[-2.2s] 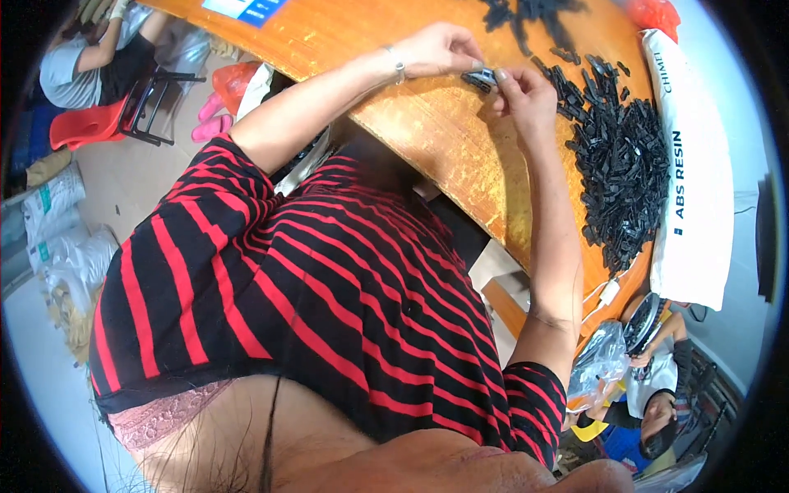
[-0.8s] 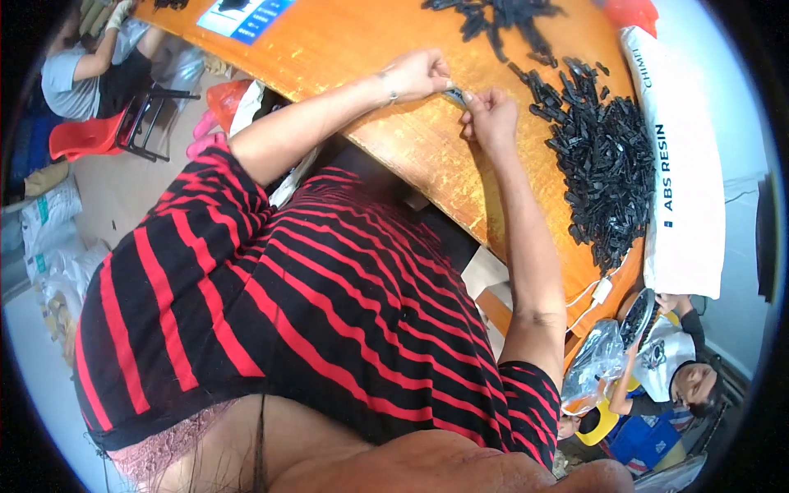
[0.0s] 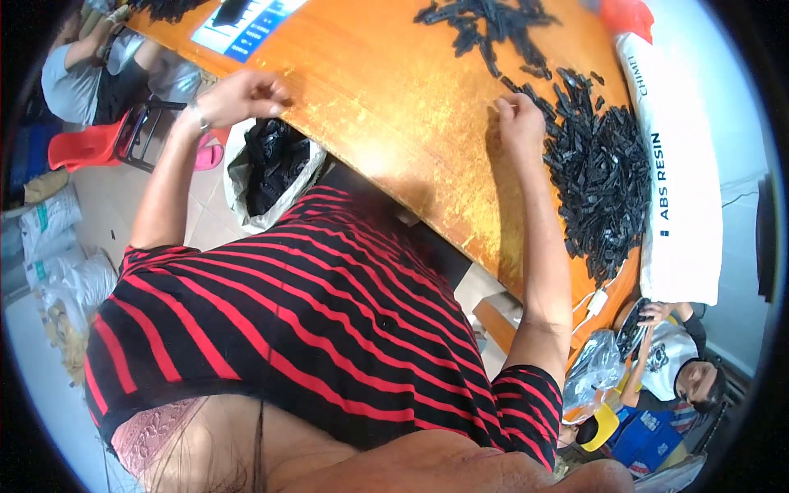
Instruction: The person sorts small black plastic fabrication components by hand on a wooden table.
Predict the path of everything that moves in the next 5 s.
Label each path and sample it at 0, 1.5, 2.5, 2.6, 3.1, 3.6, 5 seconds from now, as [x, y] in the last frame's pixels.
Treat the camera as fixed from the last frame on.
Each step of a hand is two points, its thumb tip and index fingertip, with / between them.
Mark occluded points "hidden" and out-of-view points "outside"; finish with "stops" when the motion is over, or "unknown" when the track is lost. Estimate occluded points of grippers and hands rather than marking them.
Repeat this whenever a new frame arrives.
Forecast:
small black plastic part: hidden [473, 97] [460, 113] [460, 116] [451, 126] hidden hidden
small black plastic clip: [510, 86] [510, 86] [458, 116] [460, 118] [451, 126] hidden hidden
left hand: [282, 108]/[281, 102] [468, 79]/[460, 72] [456, 99]/[445, 94] [456, 100]/[445, 96] [444, 123]/[438, 126] [327, 86]/[327, 78] [454, 98]/[445, 96]
right hand: [499, 102]/[504, 101] [482, 102]/[477, 103] [467, 114]/[473, 125] [467, 116]/[474, 126] [461, 125]/[469, 136] [540, 128]/[543, 124] [464, 112]/[469, 122]

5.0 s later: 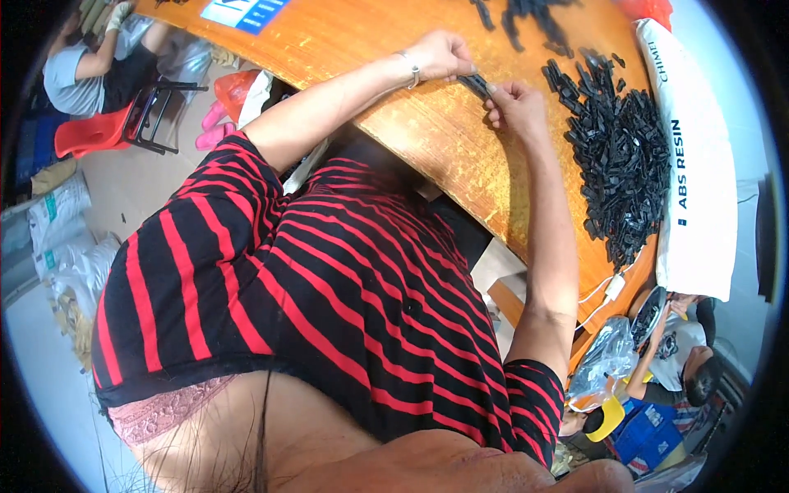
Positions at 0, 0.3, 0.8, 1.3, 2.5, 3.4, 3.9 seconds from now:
small black plastic part: [477, 84] [476, 85] [475, 88] [455, 97] hidden hidden hidden
bunch of black plastic strips: [530, 12] [530, 12] [530, 12] [530, 12] [530, 12] [530, 12] [474, 43]
left hand: [477, 71]/[468, 69] [471, 73]/[460, 69] [468, 75]/[459, 70] [454, 105]/[451, 106] outside [576, 2]/outside [530, 28]/[542, 24]
right hand: [488, 86]/[492, 95] [486, 86]/[493, 97] [485, 90]/[493, 102] [465, 101]/[463, 110] [536, 84]/[552, 70] stops

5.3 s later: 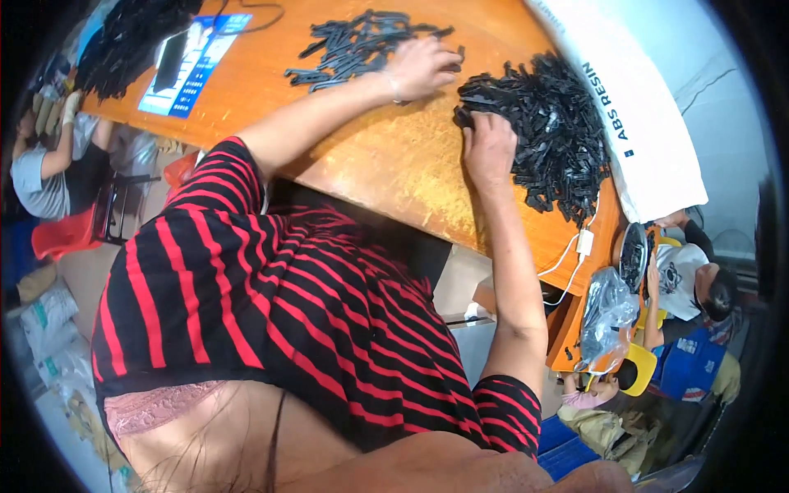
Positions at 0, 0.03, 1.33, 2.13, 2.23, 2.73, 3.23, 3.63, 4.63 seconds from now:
small black plastic clip: [464, 118] [462, 119] [373, 137] [372, 137] [372, 137] [372, 136] [376, 138] [378, 139] hidden
bunch of black plastic strips: [360, 47] [359, 48] [350, 69] [350, 81] stops
small black plastic part: hidden hidden hidden [361, 121] [373, 114] [375, 130] [378, 135] [379, 137] hidden
small black plastic clip: hidden hidden [477, 175] [477, 175] [477, 175] [477, 175] [477, 175] [477, 175] [445, 171]
left hand: [455, 77]/[459, 59] [440, 75]/[445, 54] [346, 116]/[339, 102] [353, 113]/[354, 109] [364, 114]/[366, 112] [366, 119]/[362, 120] [366, 127]/[358, 127] [367, 129]/[358, 126] [334, 100]/[329, 92]
right hand: [467, 131]/[473, 115] [471, 131]/[477, 116] [378, 143]/[384, 140] [388, 129]/[387, 124] [384, 125]/[378, 127] [389, 129]/[391, 134] [386, 132]/[393, 137] [386, 134]/[395, 139] [451, 169]/[456, 165]

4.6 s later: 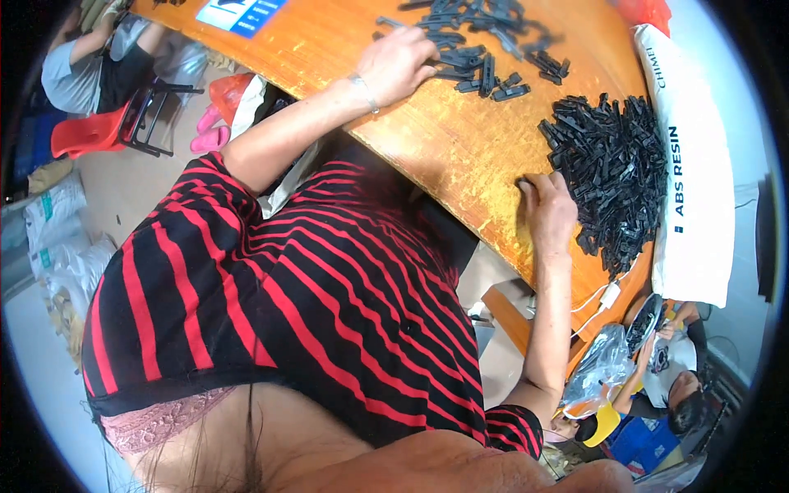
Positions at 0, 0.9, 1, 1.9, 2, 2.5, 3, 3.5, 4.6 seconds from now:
small black plastic clip: [524, 186] [455, 133] [455, 133] [456, 135] [456, 137] [461, 145] [465, 144] [457, 142] [451, 140]
small black plastic part: hidden [475, 94] [482, 102] [461, 130] [460, 133] [465, 138] [458, 133] [450, 128] [445, 121]
left hand: [435, 67]/[431, 57] [468, 100]/[463, 102] [478, 117]/[472, 118] [456, 117]/[444, 111] [455, 119]/[444, 112] [456, 124]/[456, 117] [448, 141]/[459, 126] [448, 129]/[465, 120] [460, 119]/[444, 121]
right hand: [526, 184]/[532, 182] [480, 102]/[472, 99] [492, 109]/[483, 105] [469, 134]/[476, 147] [467, 133]/[476, 147] [471, 139]/[483, 148] [461, 151]/[480, 148] [469, 140]/[462, 142] [473, 134]/[468, 136]

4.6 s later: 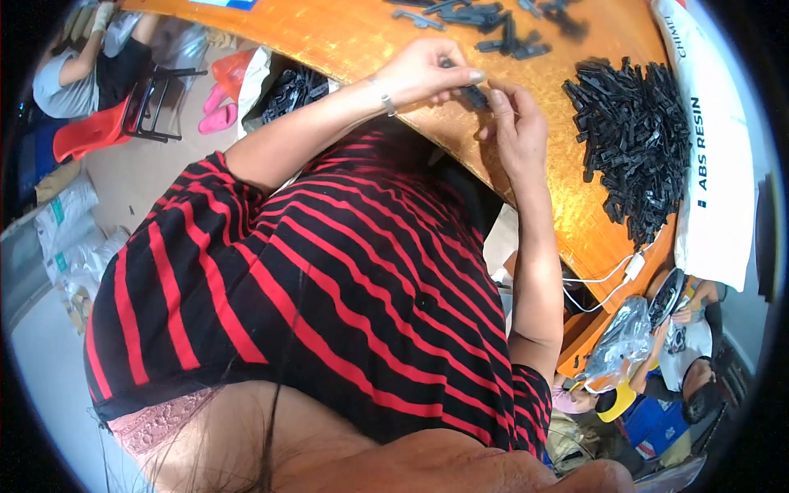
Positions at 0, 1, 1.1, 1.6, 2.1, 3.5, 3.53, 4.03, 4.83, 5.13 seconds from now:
small black plastic clip: [473, 97] [471, 92] [472, 91] [447, 112] hidden hidden hidden hidden hidden hidden
small black plastic part: [464, 80] [473, 90] [474, 90] [447, 109] hidden hidden hidden hidden hidden hidden
small black plastic part: hidden hidden hidden hidden [585, 146] [477, 93] [476, 93] [476, 96] [439, 98] [430, 89]
left hand: [480, 77]/[462, 80] [473, 74]/[461, 68] [474, 74]/[461, 68] [439, 97]/[437, 99] [338, 38]/[336, 33] [470, 80]/[463, 75] [469, 80]/[462, 74] [467, 76]/[458, 74] [442, 105]/[442, 104] [431, 103]/[435, 95]
right hand: [494, 93]/[489, 96] [481, 95]/[488, 107] [480, 95]/[490, 106] [471, 116]/[476, 122] [580, 151]/[593, 142] [491, 94]/[493, 101] [490, 95]/[494, 102] [488, 97]/[499, 106] [451, 111]/[459, 107] [447, 108]/[451, 105]

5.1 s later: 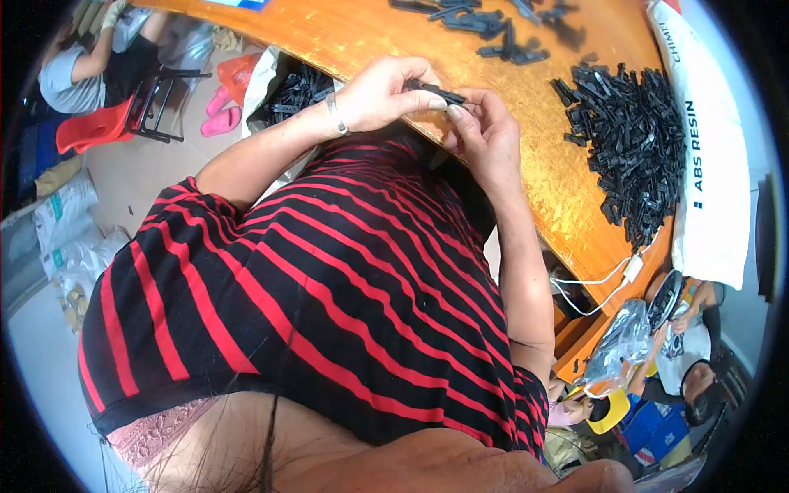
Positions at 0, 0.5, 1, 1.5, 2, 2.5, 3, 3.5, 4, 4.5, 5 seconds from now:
small black plastic part: [435, 91] [392, 82] hidden hidden hidden hidden hidden hidden hidden hidden hidden
small black plastic clip: hidden hidden [576, 143] [515, 117] [491, 103] [491, 103] [496, 108] [495, 104] [482, 108] hidden hidden
small black plastic part: hidden hidden hidden [519, 51] [529, 79] [508, 99] [498, 105] [496, 103] [482, 107] hidden hidden
small black plastic clip: hidden hidden hidden hidden hidden hidden hidden hidden [565, 93] [565, 89] [533, 108]
left hand: [436, 105]/[439, 97] [388, 90]/[391, 87] [405, 48]/[408, 37] [513, 53]/[507, 44] [517, 74]/[520, 76] [505, 76]/[506, 70] [491, 92]/[483, 86] [489, 91]/[478, 82] [474, 110]/[473, 102] [377, 50]/[387, 34] [512, 68]/[522, 61]
right hand: [451, 109]/[455, 107] [433, 115]/[438, 98] [568, 135]/[576, 141] [518, 129]/[523, 123] [539, 96]/[524, 96] [523, 107]/[521, 112] [507, 107]/[513, 118] [504, 105]/[515, 116] [488, 116]/[491, 121] [559, 87]/[565, 92] [523, 120]/[531, 122]

